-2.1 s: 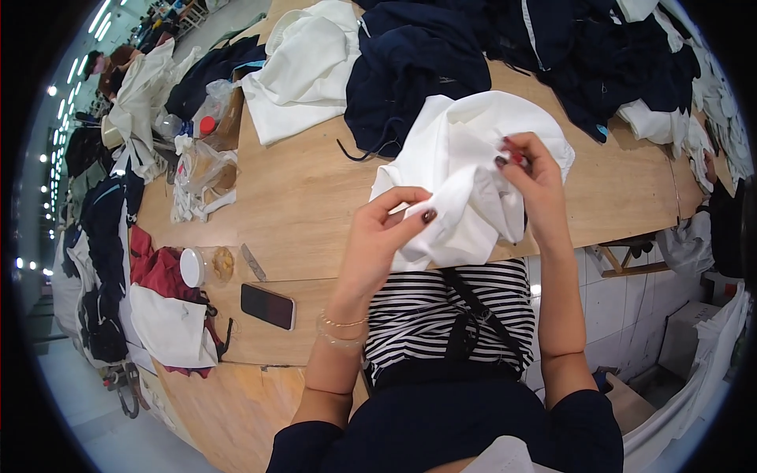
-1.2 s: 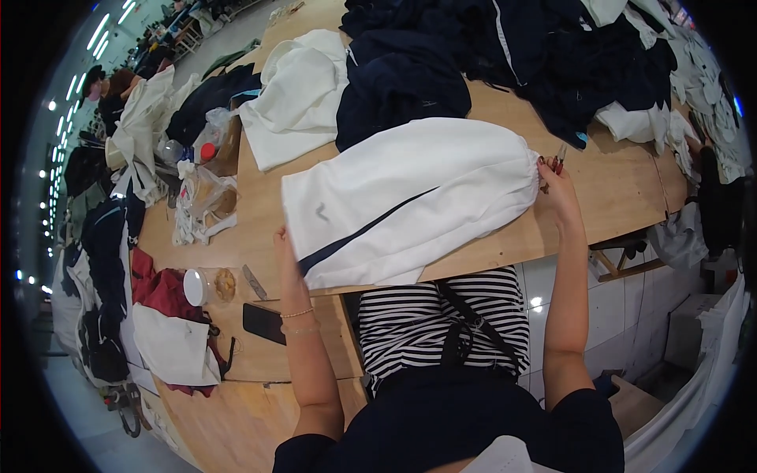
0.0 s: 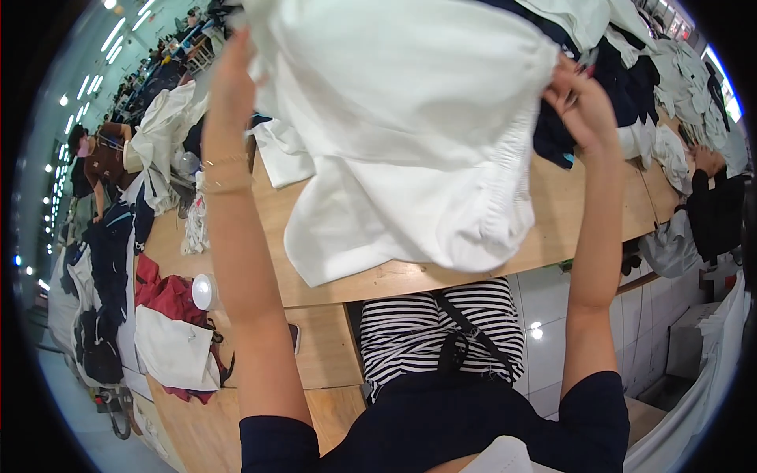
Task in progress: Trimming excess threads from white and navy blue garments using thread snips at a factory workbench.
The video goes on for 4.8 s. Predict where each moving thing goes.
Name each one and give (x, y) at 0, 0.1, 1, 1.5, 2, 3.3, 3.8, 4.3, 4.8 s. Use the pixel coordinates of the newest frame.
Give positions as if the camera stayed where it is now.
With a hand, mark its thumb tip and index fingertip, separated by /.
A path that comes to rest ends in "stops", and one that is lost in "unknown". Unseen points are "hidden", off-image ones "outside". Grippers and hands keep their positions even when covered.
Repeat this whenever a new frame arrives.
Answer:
white shorts with navy stripe: (408, 148) (405, 183) (424, 212) (417, 210) (427, 203) (412, 205) stops
red thread snips: (583, 69) (570, 126) (655, 202) (545, 171) (548, 187) (561, 193) (483, 215) (457, 216) (478, 198)
left hand: (240, 39)/(251, 30) (302, 145)/(295, 134) (193, 269)/(185, 261) (293, 220)/(284, 213) (490, 240)/(488, 214) (439, 229)/(441, 220) (436, 226)/(436, 220) (436, 223)/(438, 218) (391, 214)/(393, 210)
right hand: (579, 81)/(562, 61) (551, 142)/(542, 125) (621, 193)/(624, 174) (529, 176)/(521, 170) (528, 194)/(525, 175) (559, 198)/(557, 189) (483, 219)/(486, 208) (464, 219)/(465, 211) (479, 208)/(481, 199)

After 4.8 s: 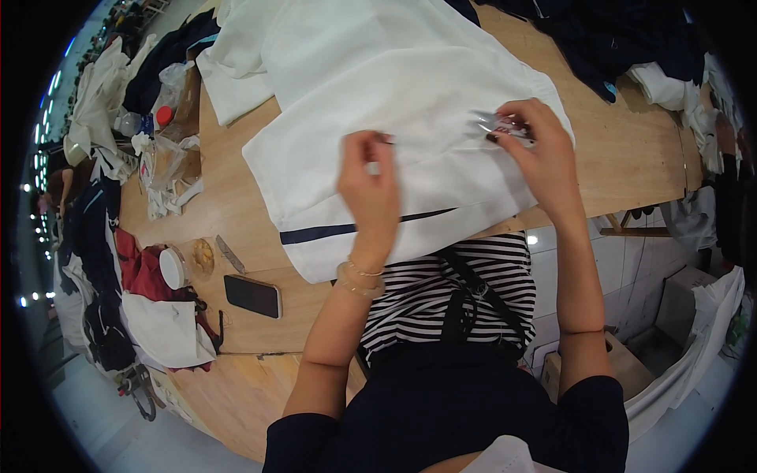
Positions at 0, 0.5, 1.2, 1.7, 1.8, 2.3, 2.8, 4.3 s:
white shorts with navy stripe: (402, 124) (389, 132) (373, 133) (423, 105) (421, 104) (409, 94) (412, 94) (417, 100)
red thread snips: (502, 125) (483, 140) (450, 167) (616, 91) (612, 108) (555, 151) (490, 197) (458, 189)
left hand: (374, 143)/(378, 138) (255, 214)/(271, 208) (300, 201)/(297, 197) (332, 204)/(322, 181) (327, 177)/(313, 142) (383, 220)/(352, 141) (338, 173)/(343, 155) (392, 184)/(394, 163)
right hand: (502, 138)/(506, 126) (538, 134)/(535, 118) (416, 169)/(413, 154) (578, 84)/(577, 83) (580, 99)/(580, 94) (501, 204)/(470, 175) (500, 199)/(475, 149) (442, 203)/(460, 202)

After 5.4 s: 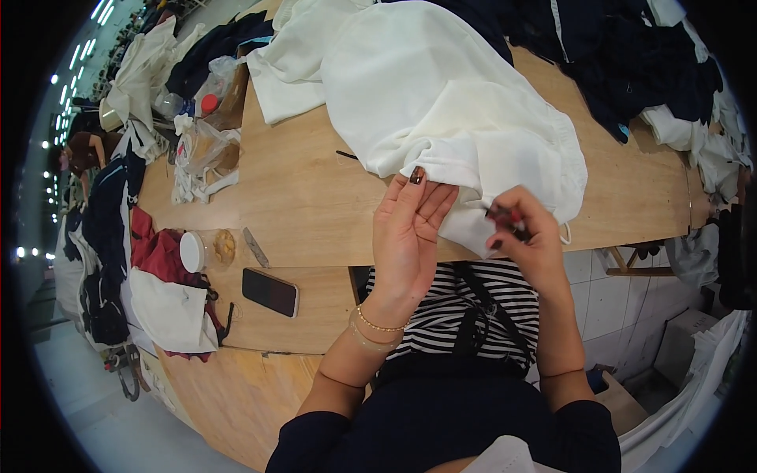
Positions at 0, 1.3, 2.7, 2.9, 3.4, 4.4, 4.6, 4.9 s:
red thread snips: (506, 221) (487, 198) (503, 183) (481, 201) (468, 193) (517, 137) (495, 108) (481, 121)
left hand: (416, 175)/(425, 160) (440, 188)/(440, 166) (448, 189)/(444, 170) (445, 186)/(442, 171) (438, 182)/(440, 170) (417, 178)/(421, 176) (411, 187)/(424, 186) (422, 190)/(439, 187)
right hand: (485, 235)/(485, 224) (472, 207)/(480, 209) (477, 185)/(487, 164) (473, 192)/(477, 177) (466, 186)/(468, 167) (496, 145)/(500, 147) (479, 120)/(480, 127) (476, 131)/(471, 129)

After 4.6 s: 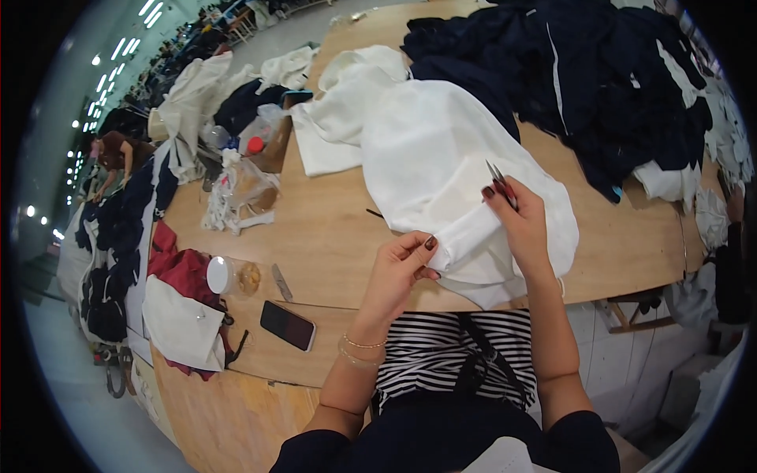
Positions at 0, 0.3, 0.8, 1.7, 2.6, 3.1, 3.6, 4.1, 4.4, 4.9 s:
white shorts with navy stripe: (467, 189) (472, 197) (473, 193) (458, 203) (458, 181) stops
red thread snips: (502, 186) (490, 196) (499, 236) (532, 203) (625, 164) (541, 167) (515, 165) (424, 197) (384, 213) (369, 199)
bunch of white fabric strips: (220, 206) (220, 206) (220, 206) (220, 206) (220, 206) (220, 206) (220, 206) (215, 205) (209, 202) (157, 220)
left hand: (431, 247)/(442, 247) (440, 250)/(453, 248) (451, 247)/(460, 246) (421, 269)/(417, 258) (349, 252)/(351, 246) (270, 220)/(272, 216) (275, 226)/(274, 223) (275, 226)/(273, 222) (240, 226)/(232, 229) (184, 123)/(165, 120)
right hand: (488, 196)/(489, 201) (486, 204)/(482, 202) (478, 244)/(480, 237) (517, 216)/(511, 212) (598, 167)/(600, 149) (522, 173)/(523, 144) (496, 170)/(492, 146) (417, 200)/(405, 182) (385, 211)/(374, 208) (373, 206)/(374, 188)

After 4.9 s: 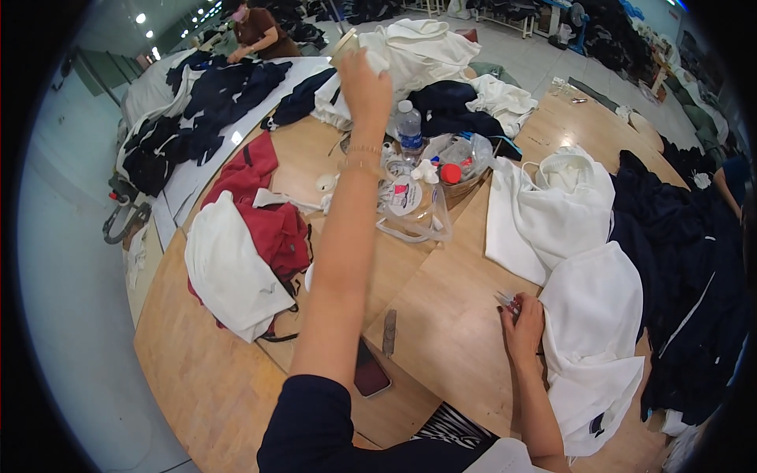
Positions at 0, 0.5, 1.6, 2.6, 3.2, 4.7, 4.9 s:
white cloth: (420, 53) (411, 56) (327, 132) (397, 200) (381, 207) (376, 213) (376, 213)
drink cup in clear plastic bag: (410, 207) (410, 207) (410, 207) (458, 119) (445, 169) (397, 217) (398, 216)
left hand: (383, 74)/(362, 52) (404, 43)/(403, 25) (229, 56)/(231, 49) (338, 152)/(325, 137) (416, 240)/(403, 206) (445, 280)/(426, 247) (453, 324)/(450, 295)
right hand: (507, 311)/(520, 298) (499, 311)/(513, 301) (412, 233)/(425, 176) (450, 111)/(461, 62) (441, 169)/(445, 120) (389, 233)/(393, 183) (451, 282)/(459, 231)

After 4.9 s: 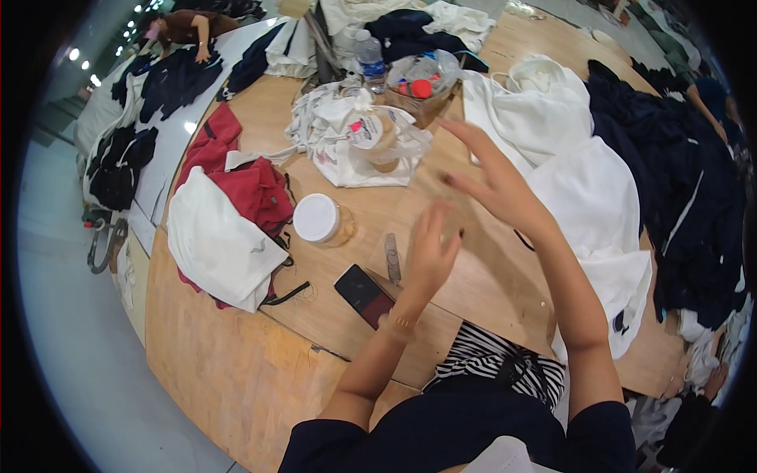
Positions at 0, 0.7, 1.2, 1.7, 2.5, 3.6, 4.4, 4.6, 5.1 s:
white shorts with navy stripe: (594, 236) (594, 236) (594, 236) (546, 238) (551, 238) (577, 264) (579, 260) stops
red thread snips: (510, 201) (510, 201) (510, 201) (510, 201) (510, 201) (500, 205) (575, 296) (656, 288) (656, 310)
left hand: (456, 237)/(446, 207) (466, 402)/(473, 402) (569, 339)/(573, 334) (425, 181)/(415, 163) (490, 243)/(489, 233) (497, 324)/(498, 292) (540, 307)/(543, 294) (528, 309)/(526, 296) (561, 300)/(566, 277)
right hand: (448, 185)/(445, 133) (546, 422)/(545, 410) (622, 353)/(623, 352) (619, 344)/(620, 341) (572, 291)/(576, 282) (501, 203)/(505, 192) (562, 298)/(562, 289) (639, 273)/(638, 275) (644, 301)/(644, 299)

